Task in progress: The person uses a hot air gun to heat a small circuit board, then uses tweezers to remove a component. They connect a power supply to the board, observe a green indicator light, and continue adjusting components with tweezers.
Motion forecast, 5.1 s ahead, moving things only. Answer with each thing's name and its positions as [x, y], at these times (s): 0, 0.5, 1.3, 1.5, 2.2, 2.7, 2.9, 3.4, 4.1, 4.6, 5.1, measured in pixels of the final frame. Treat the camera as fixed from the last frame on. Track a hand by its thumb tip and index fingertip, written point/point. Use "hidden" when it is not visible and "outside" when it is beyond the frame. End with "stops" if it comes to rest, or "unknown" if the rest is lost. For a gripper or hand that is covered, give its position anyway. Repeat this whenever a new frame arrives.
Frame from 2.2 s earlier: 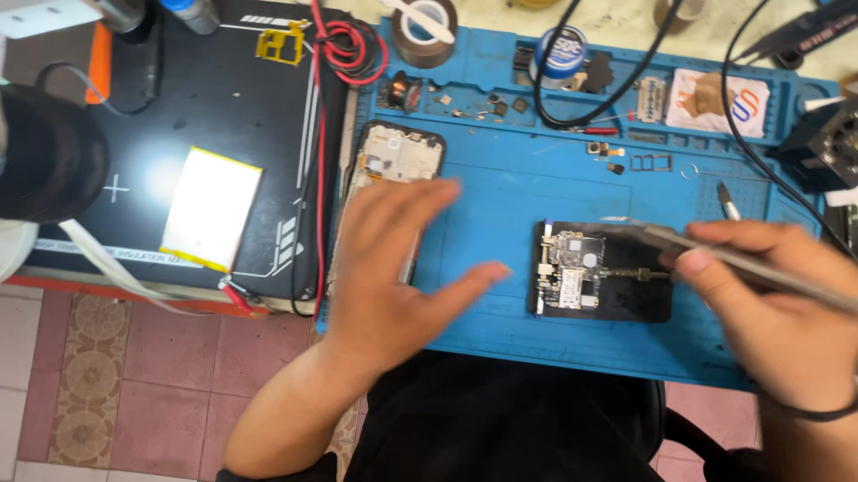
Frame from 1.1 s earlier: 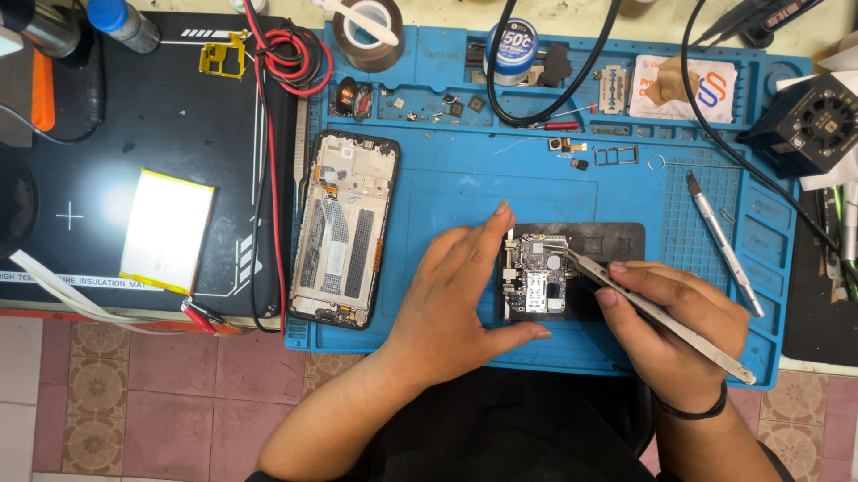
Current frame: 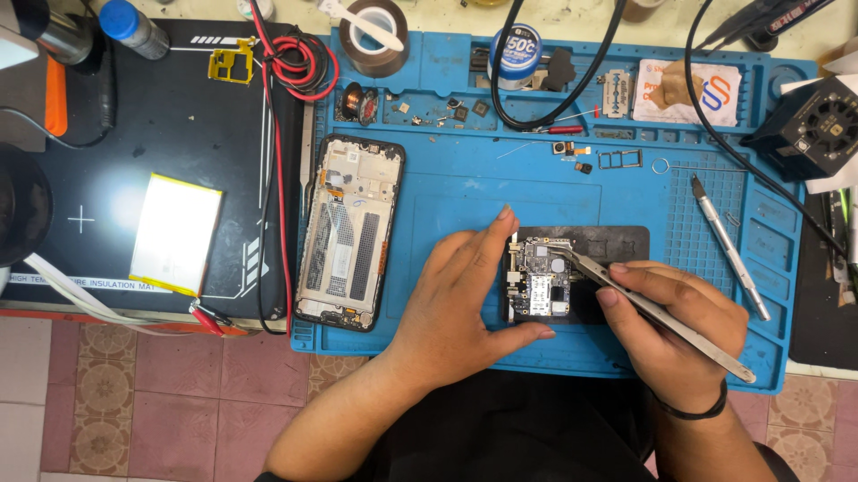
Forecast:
curved metal tweezers: [656, 312] [655, 311] [654, 310] [652, 308] [653, 306] [676, 305] [683, 293] [679, 272] [698, 277] [697, 269] [699, 268]
left hand: [548, 338]/[503, 211] [547, 338]/[505, 212] [552, 331]/[538, 246] [555, 328]/[543, 251] [564, 339]/[540, 245] [560, 337]/[534, 246] [541, 327]/[500, 241] [466, 262]/[493, 187] [468, 240]/[527, 174] [314, 162]/[272, 41] [311, 161]/[275, 46]
right hand: [602, 284]/[625, 271] [601, 286]/[623, 272] [601, 282]/[624, 270] [599, 282]/[623, 268] [603, 282]/[623, 267] [614, 284]/[633, 265] [615, 275]/[632, 257] [621, 255]/[641, 237] [658, 255]/[675, 243] stops

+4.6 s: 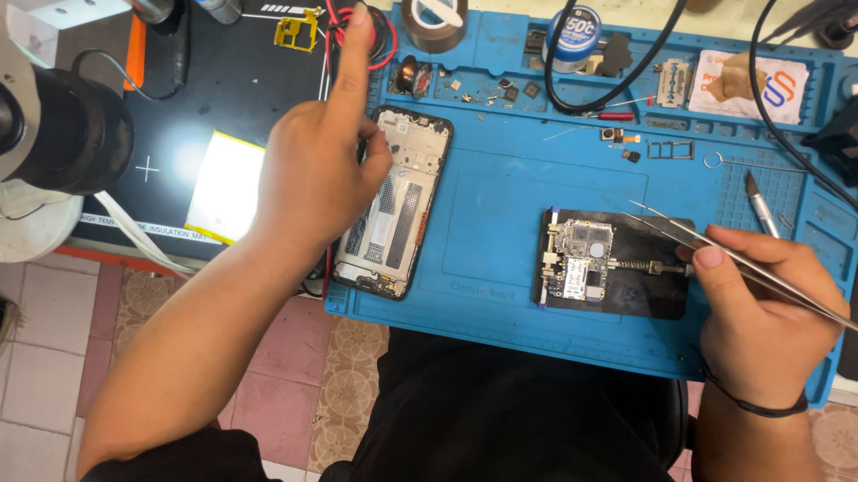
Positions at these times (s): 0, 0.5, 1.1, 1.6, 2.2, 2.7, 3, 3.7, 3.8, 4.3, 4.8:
curved metal tweezers: [743, 264] [745, 263] [750, 273] [719, 316] [713, 322] [710, 321] [710, 320] [707, 318] stops
left hand: [372, 138]/[354, 17] [369, 137]/[352, 24] [388, 142]/[363, 44] [574, 320]/[550, 191] [579, 324]/[540, 193] [579, 323]/[540, 195] [579, 322]/[540, 195] [577, 322]/[541, 195] [578, 323]/[542, 196] [578, 323]/[543, 198] [583, 322]/[555, 207]
right hand: [702, 246]/[719, 241] [706, 245]/[721, 242] [702, 259]/[718, 247] [667, 298]/[686, 284] [657, 296]/[681, 280] [654, 293]/[678, 279] stops

